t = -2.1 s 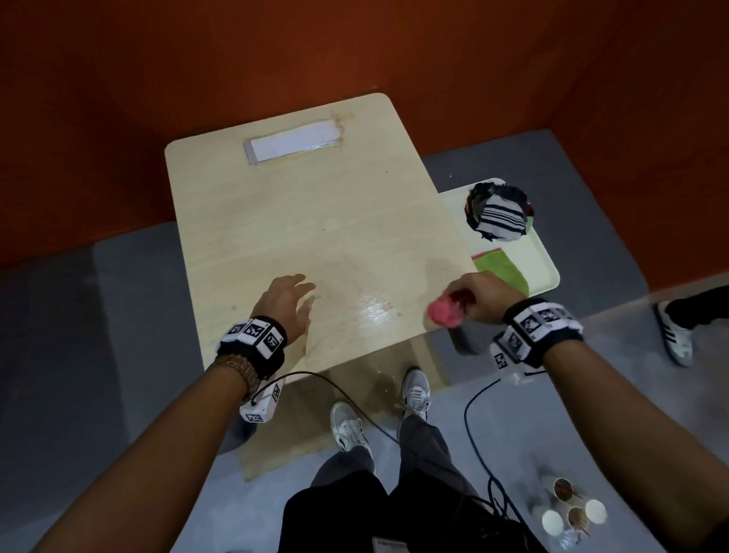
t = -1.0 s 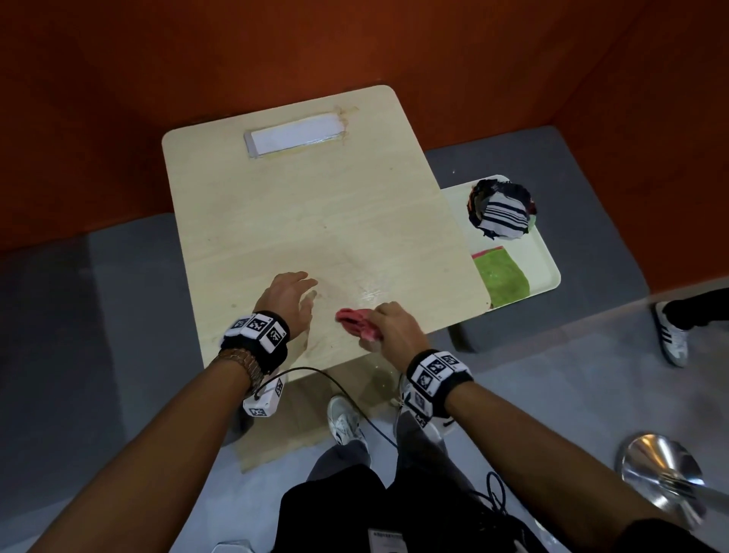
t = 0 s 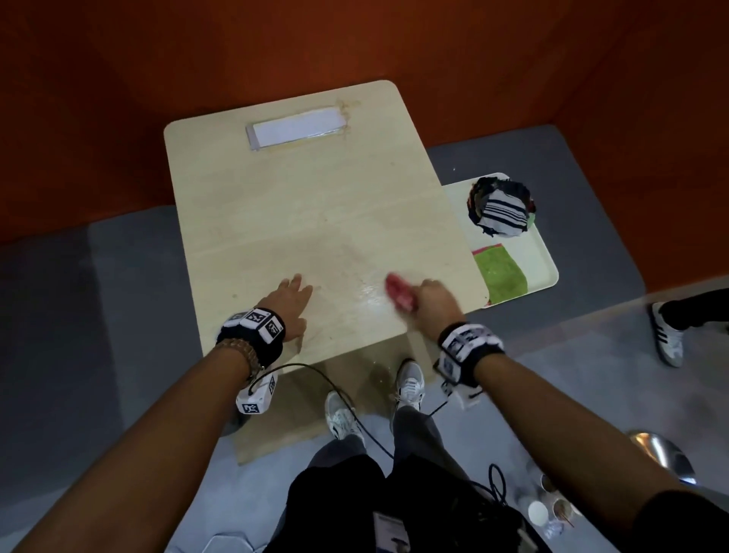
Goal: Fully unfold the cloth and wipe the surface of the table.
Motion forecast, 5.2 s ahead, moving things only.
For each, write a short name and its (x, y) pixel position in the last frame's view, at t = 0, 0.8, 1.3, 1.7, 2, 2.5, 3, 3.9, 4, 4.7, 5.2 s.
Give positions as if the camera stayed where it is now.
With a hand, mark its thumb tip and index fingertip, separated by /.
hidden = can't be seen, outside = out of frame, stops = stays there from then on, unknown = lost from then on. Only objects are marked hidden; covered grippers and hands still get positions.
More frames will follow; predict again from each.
pink-red cloth: (400, 292) (356, 306) (306, 302) (292, 306) (283, 297) (313, 345) (260, 307) (272, 345) (330, 322) (214, 278) (209, 274)
left hand: (303, 319)/(310, 282) (292, 318)/(303, 288) (267, 332)/(281, 294) (249, 345)/(251, 305) (253, 346)/(261, 309) (234, 346)/(243, 309) (221, 352)/(221, 318) (215, 344)/(212, 315) (217, 342)/(215, 316) (228, 354)/(216, 322) (227, 362)/(219, 327)
right hand: (398, 308)/(409, 306) (358, 323)/(368, 312) (314, 313)/(309, 295) (310, 318)/(303, 309) (297, 304)/(288, 299) (341, 355)/(319, 347) (276, 318)/(263, 310) (277, 357)/(262, 350) (336, 335)/(328, 324) (236, 287)/(227, 282) (231, 285)/(224, 277)

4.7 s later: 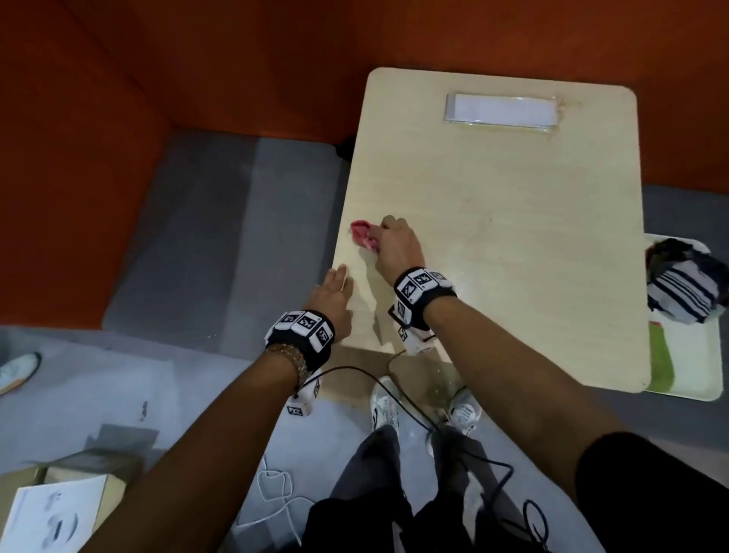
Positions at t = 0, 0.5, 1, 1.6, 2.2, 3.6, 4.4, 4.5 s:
pink-red cloth: (363, 235) (362, 229) (371, 270) (364, 294) (530, 230) (429, 194) (580, 225) (589, 190)
left hand: (347, 310)/(347, 276) (344, 317)/(348, 281) (344, 317)/(349, 282) (349, 326)/(350, 277) (379, 297)/(383, 260) (384, 274)/(378, 255) (451, 279)/(445, 235) (447, 280)/(444, 236)
right hand: (379, 251)/(372, 243) (377, 248)/(373, 238) (387, 288)/(380, 268) (365, 306)/(369, 288) (523, 248)/(531, 228) (440, 213)/(433, 182) (578, 241)/(584, 214) (587, 205)/(591, 183)

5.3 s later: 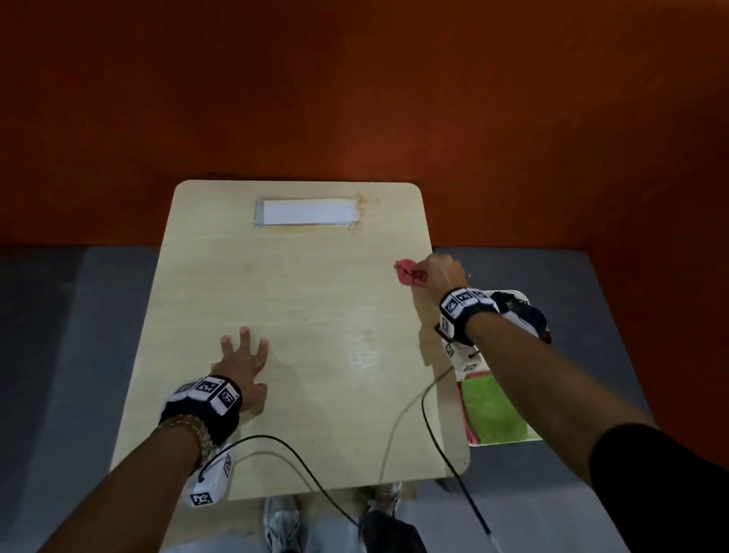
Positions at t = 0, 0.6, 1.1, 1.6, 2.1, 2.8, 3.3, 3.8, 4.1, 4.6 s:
pink-red cloth: (409, 273) (420, 407) (443, 439) (223, 406) (210, 379) (162, 328) (178, 279) (394, 294) (392, 348) (153, 447)
left hand: (261, 393)/(263, 341) (265, 420)/(275, 358) (258, 423)/(276, 363) (175, 432)/(211, 377) (171, 447)/(186, 392) (143, 461)/(153, 412) (180, 438)/(175, 397) (175, 433)/(176, 398) (184, 428)/(176, 411) (140, 448)/(142, 416)
right hand: (413, 276)/(422, 280) (417, 430)/(423, 420) (434, 470)/(442, 437) (229, 424)/(225, 391) (226, 387)/(214, 371) (176, 325)/(181, 325) (192, 291)/(183, 279) (384, 305)/(393, 285) (389, 365)/(396, 340) (155, 480)/(166, 444)

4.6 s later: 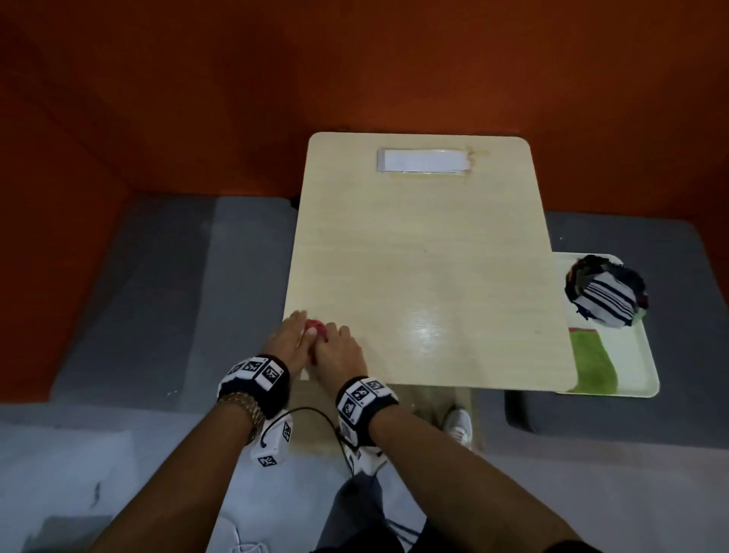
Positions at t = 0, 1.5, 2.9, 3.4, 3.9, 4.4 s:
pink-red cloth: (316, 333) (533, 343) (517, 190) (388, 286) (384, 206) (280, 304)
left hand: (310, 329)/(304, 310) (449, 337)/(452, 308) (438, 314)/(424, 287) (379, 308)/(372, 269) (292, 329)/(291, 286) (259, 337)/(250, 294)
right hand: (319, 356)/(323, 333) (532, 373)/(535, 355) (516, 206)/(526, 207) (398, 298)/(392, 284) (380, 223)/(393, 219) (288, 309)/(288, 304)

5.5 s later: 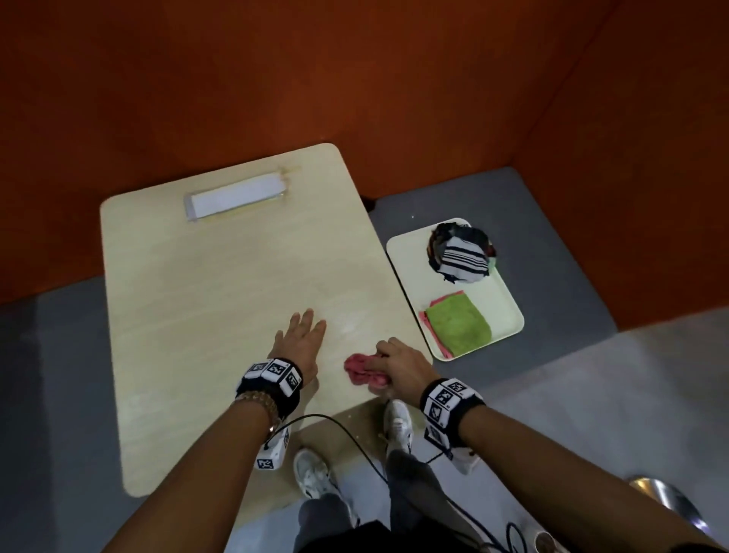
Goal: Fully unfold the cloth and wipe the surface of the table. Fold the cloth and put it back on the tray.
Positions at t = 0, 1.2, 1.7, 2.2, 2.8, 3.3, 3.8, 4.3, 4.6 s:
pink-red cloth: (364, 369) (237, 309) (185, 290) (205, 302) (166, 295) (185, 290) (182, 294) (203, 285) (191, 259)
left hand: (301, 354)/(320, 318) (203, 306)/(215, 305) (106, 337)/(110, 324) (127, 316)/(129, 314) (221, 305)/(175, 277) (169, 296)/(162, 275) (187, 307)/(105, 243) (197, 315)/(176, 281) (166, 279)/(156, 276)
right hand: (375, 392)/(366, 374) (251, 315)/(255, 300) (277, 270)/(292, 271) (268, 258)/(274, 257) (131, 257)/(127, 242) (216, 273)/(221, 269) (196, 266)/(218, 209) (205, 314)/(210, 273) (212, 256)/(210, 230)

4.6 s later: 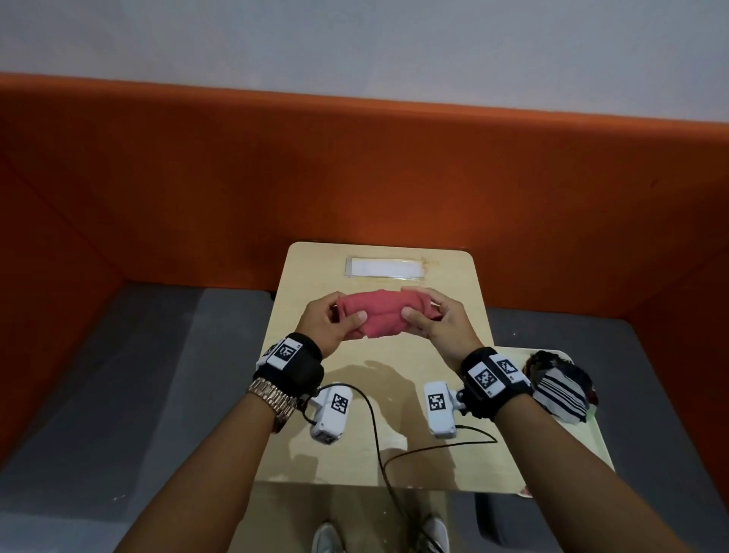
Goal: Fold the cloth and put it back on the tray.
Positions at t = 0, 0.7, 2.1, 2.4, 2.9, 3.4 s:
pink-red cloth: (384, 311) (358, 247) (626, 422) (598, 448) (562, 462) (555, 457)
left hand: (364, 319)/(354, 314) (382, 260)/(371, 258) (612, 423)/(609, 410) (595, 433)/(594, 432) (552, 441)/(553, 442) (556, 459)/(558, 448)
right hand: (401, 315)/(402, 296) (379, 243)/(346, 249) (617, 422)/(633, 409) (604, 437)/(614, 456) (560, 463)/(570, 458) (556, 458)/(553, 455)

